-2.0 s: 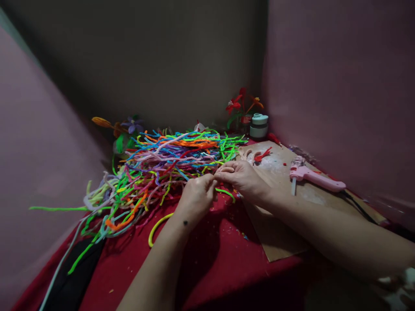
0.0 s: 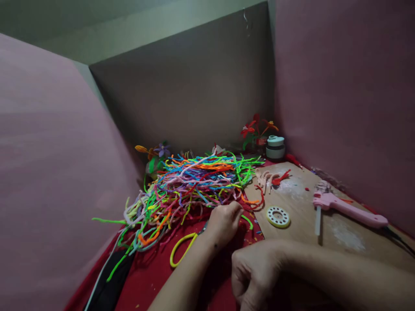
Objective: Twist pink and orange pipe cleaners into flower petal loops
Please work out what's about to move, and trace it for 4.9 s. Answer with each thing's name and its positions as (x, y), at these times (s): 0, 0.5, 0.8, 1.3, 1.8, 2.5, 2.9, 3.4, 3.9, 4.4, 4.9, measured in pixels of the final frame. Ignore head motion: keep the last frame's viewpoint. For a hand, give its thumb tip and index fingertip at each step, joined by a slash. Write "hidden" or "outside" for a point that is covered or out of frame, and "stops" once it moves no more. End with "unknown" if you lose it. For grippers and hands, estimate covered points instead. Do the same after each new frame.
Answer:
long wavy pink pipe cleaner: hidden hidden hidden hidden hidden hidden (241, 155) (255, 142) (265, 144) (269, 173) (269, 172)
left hand: (242, 210)/(243, 215) (247, 220)/(247, 225) (247, 220)/(249, 221) (247, 220)/(249, 222) (247, 220)/(248, 224) (247, 220)/(249, 223) stops
right hand: outside outside outside (243, 157)/(242, 156) (241, 160)/(244, 158) unknown

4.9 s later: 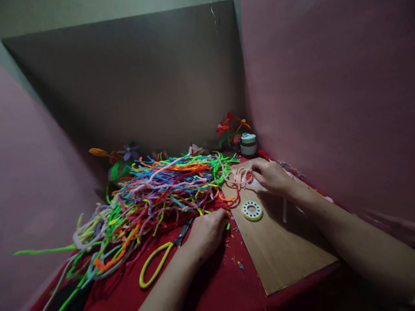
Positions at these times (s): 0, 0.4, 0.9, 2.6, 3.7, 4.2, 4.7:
long wavy pink pipe cleaner: (243, 170) (234, 139) (160, 133) (177, 160) (183, 159) stops
left hand: (226, 219)/(227, 220) (225, 221)/(226, 223) (224, 223)/(225, 221) (226, 225)/(226, 224) (229, 228)/(229, 227) (126, 196)/(130, 195) (166, 201)/(170, 190)
right hand: (254, 170)/(253, 174) (276, 137)/(282, 135) (206, 137)/(207, 133) (177, 172)/(180, 172) (182, 181)/(180, 175) unknown

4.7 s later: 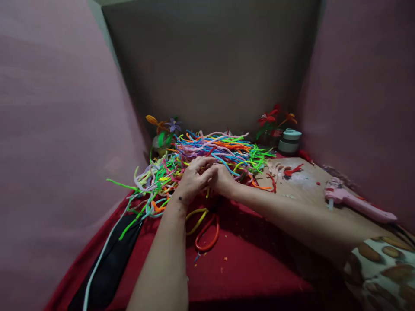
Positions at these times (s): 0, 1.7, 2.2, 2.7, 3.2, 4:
pale pink pipe cleaner: hidden hidden (167, 185) (168, 176) (226, 178) (265, 173)
left hand: (215, 169)/(216, 161) (216, 185)/(219, 182) unknown
right hand: (205, 176)/(200, 174) (199, 177)/(191, 179) (170, 193)/(170, 191) (170, 175)/(176, 173) (253, 172)/(258, 174) (284, 166)/(283, 166)

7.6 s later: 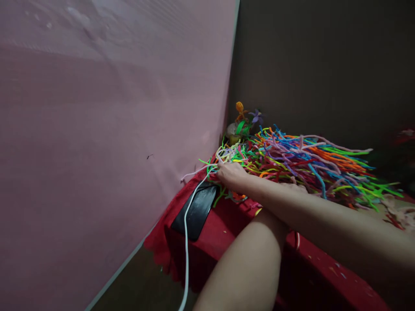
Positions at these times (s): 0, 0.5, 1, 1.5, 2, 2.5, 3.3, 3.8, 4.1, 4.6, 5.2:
pale pink pipe cleaner: (202, 169) (216, 154) (279, 132) (359, 140) outside outside outside outside outside outside outside
right hand: (220, 174)/(220, 179) (251, 146)/(251, 147) (315, 120)/(322, 119) (398, 146)/outside outside outside outside outside outside outside outside

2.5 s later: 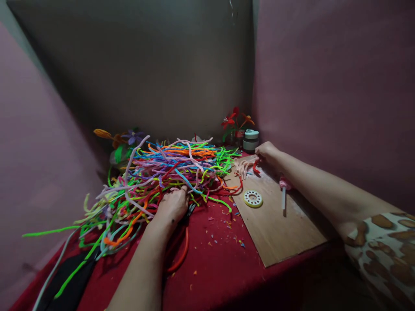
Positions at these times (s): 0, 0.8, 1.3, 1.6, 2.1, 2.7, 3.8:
pale pink pipe cleaner: (247, 160) (206, 173) (219, 184) (223, 182) (228, 181) (227, 166) (222, 204)
left hand: (189, 195)/(187, 194) (185, 177)/(190, 169) (212, 196)/(209, 206) (216, 193)/(215, 203) (220, 197)/(217, 204) (214, 192)/(216, 197) (206, 181)/(208, 188)
right hand: (250, 150)/(253, 147) (224, 162)/(227, 159) (226, 161)/(224, 165) (234, 157)/(232, 158) (242, 154)/(242, 154) (222, 172)/(218, 171) (215, 196)/(212, 199)

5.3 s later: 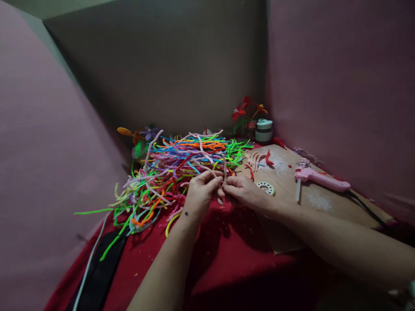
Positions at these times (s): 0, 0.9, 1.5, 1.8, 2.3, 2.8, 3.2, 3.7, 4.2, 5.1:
pale pink pipe cleaner: (224, 175) (219, 178) (217, 176) (217, 175) (217, 176) (218, 175) (222, 179) (222, 189) (219, 189) (220, 185)
left hand: (226, 177)/(224, 177) (221, 176)/(220, 175) (223, 175)/(221, 182) (223, 175)/(221, 183) (222, 175)/(219, 185) (223, 176)/(222, 183) (221, 183)/(228, 182) (222, 192)/(220, 199) (226, 188)/(218, 198) (225, 192)/(219, 200)
right hand: (221, 188)/(223, 197) (224, 185)/(221, 182) (222, 189)/(225, 183) (222, 189)/(222, 185) (220, 188)/(222, 192) (222, 186)/(223, 190) (226, 187)/(227, 190) (225, 196)/(229, 199) (226, 194)/(225, 201) (225, 197)/(224, 202)

